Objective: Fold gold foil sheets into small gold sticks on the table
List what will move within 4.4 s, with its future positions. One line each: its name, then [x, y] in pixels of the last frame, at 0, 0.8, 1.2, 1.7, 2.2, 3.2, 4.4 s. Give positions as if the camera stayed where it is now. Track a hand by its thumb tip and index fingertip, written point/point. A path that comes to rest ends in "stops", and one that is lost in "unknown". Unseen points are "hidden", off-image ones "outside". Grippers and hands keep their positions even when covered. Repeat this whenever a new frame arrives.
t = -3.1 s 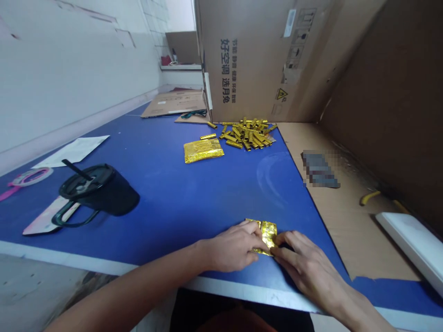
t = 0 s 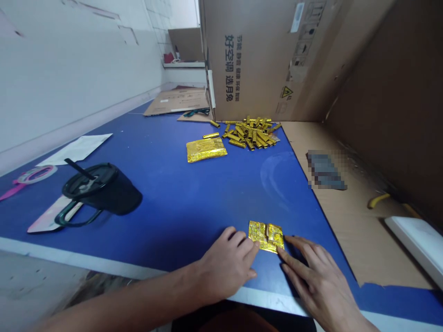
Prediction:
small gold foil sheet: [266, 236] [265, 237] [264, 235] [261, 237] [255, 240] [237, 236] [236, 192]
left hand: [257, 274]/[261, 246] [255, 278]/[259, 250] [262, 285]/[260, 247] [260, 292]/[260, 250] [258, 296]/[255, 249] [237, 296]/[234, 248] [239, 227]/[234, 198]
right hand: [288, 266]/[277, 249] [287, 271]/[273, 248] [264, 286]/[258, 246] [273, 287]/[266, 249] [267, 285]/[257, 249] [253, 283]/[245, 243] [231, 220]/[234, 196]

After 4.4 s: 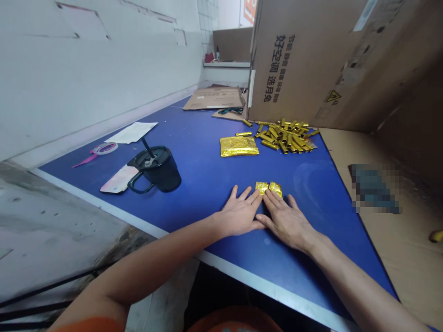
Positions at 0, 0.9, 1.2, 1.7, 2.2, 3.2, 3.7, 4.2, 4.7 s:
small gold foil sheet: [268, 190] [270, 192] [268, 195] [265, 201] [267, 208] [267, 208] [270, 210] stops
left hand: [268, 224]/[265, 196] [273, 185]/[267, 183] [270, 188]/[265, 189] [264, 196]/[260, 199] [264, 197]/[258, 197] [273, 218]/[265, 202] [266, 208]/[264, 208] [264, 212]/[265, 210] [266, 213]/[265, 210]
right hand: [261, 215]/[264, 194] [272, 213]/[262, 202] [272, 214]/[262, 204] [276, 209]/[269, 207] [276, 211]/[268, 205] [273, 214]/[270, 203] [273, 214]/[271, 202] [274, 218]/[271, 201] [277, 222]/[272, 201]

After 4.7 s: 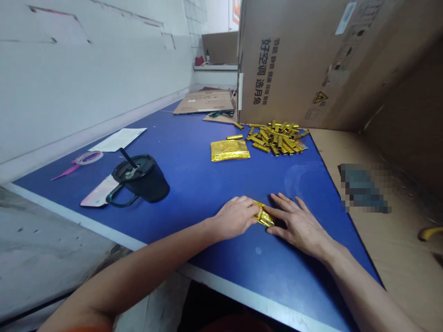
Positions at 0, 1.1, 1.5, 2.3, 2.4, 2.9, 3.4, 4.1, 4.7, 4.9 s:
left hand: [258, 221]/[258, 217] [258, 218]/[257, 211] [252, 214]/[255, 214] [254, 210]/[255, 213] [254, 210]/[255, 213] [256, 216]/[254, 215] [257, 210]/[255, 214] [256, 210]/[255, 212] [252, 209]/[258, 209] [252, 211]/[261, 209]
right hand: [270, 229]/[264, 207] [274, 216]/[270, 220] [274, 214]/[272, 218] [275, 216]/[271, 218] [275, 216]/[273, 219] [277, 220]/[274, 222] [276, 215]/[277, 221] [276, 215]/[280, 220] [276, 217]/[281, 217] [276, 215]/[275, 206]

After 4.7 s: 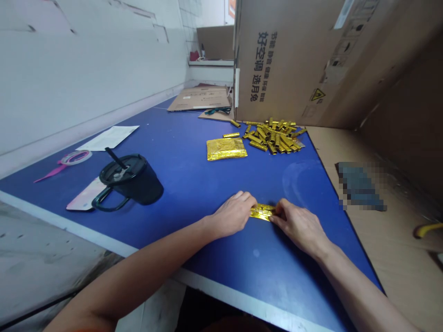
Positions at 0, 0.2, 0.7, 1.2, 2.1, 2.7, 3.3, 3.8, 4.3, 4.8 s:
small gold foil sheet: [262, 212] [263, 212] [261, 212] [258, 212] [257, 214] [259, 215] [256, 216] [256, 221] [260, 214] [265, 211]
left hand: [249, 210]/[255, 210] [250, 212]/[258, 209] [250, 214]/[259, 211] [248, 209]/[260, 206] [249, 206]/[261, 201] [256, 210]/[253, 210] [255, 212]/[250, 208] [258, 214]/[256, 211] [261, 210]/[259, 208] [266, 204]/[262, 207]
right hand: [274, 217]/[278, 217] [274, 216]/[273, 207] [272, 215]/[269, 215] [272, 214]/[263, 207] [266, 219]/[262, 216] [264, 221]/[262, 222] [255, 236]/[248, 236] [265, 217]/[263, 212] [265, 216]/[269, 223] [272, 205]/[271, 210]

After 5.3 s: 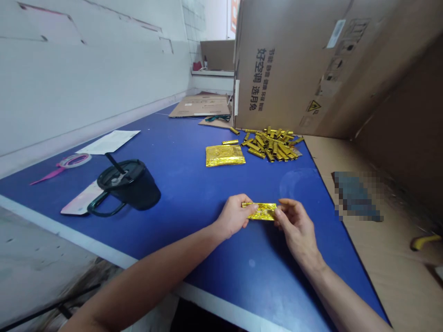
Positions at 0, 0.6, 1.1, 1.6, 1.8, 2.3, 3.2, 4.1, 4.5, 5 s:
left hand: [257, 205]/[253, 209] [260, 208]/[255, 211] [263, 213]/[261, 214] [261, 213]/[259, 213] [261, 211]/[259, 214] [261, 213]/[259, 217] [261, 214]/[258, 219] [258, 209]/[255, 212] [257, 208]/[253, 210] [253, 205]/[250, 208]
right hand: [277, 211]/[278, 204] [268, 216]/[269, 222] [270, 213]/[275, 203] [271, 213]/[271, 219] [272, 212]/[272, 217] [274, 209]/[274, 222] [273, 211]/[277, 226] [269, 212]/[270, 221] [272, 211]/[273, 223] [264, 220]/[263, 226]

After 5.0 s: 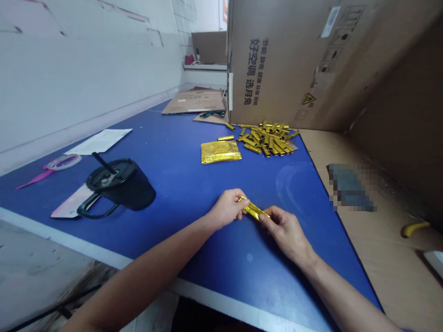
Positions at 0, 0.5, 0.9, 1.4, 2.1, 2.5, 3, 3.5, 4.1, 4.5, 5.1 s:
small gold foil sheet: [253, 209] [244, 201] [242, 202] [242, 203] [241, 205] [242, 205] [242, 207] [241, 213] [241, 213] [241, 212] [236, 214]
left hand: [250, 200]/[247, 204] [245, 195]/[243, 196] [241, 195]/[241, 189] [240, 226]/[247, 206] unknown
right hand: [261, 215]/[261, 221] [244, 241]/[242, 214] unknown

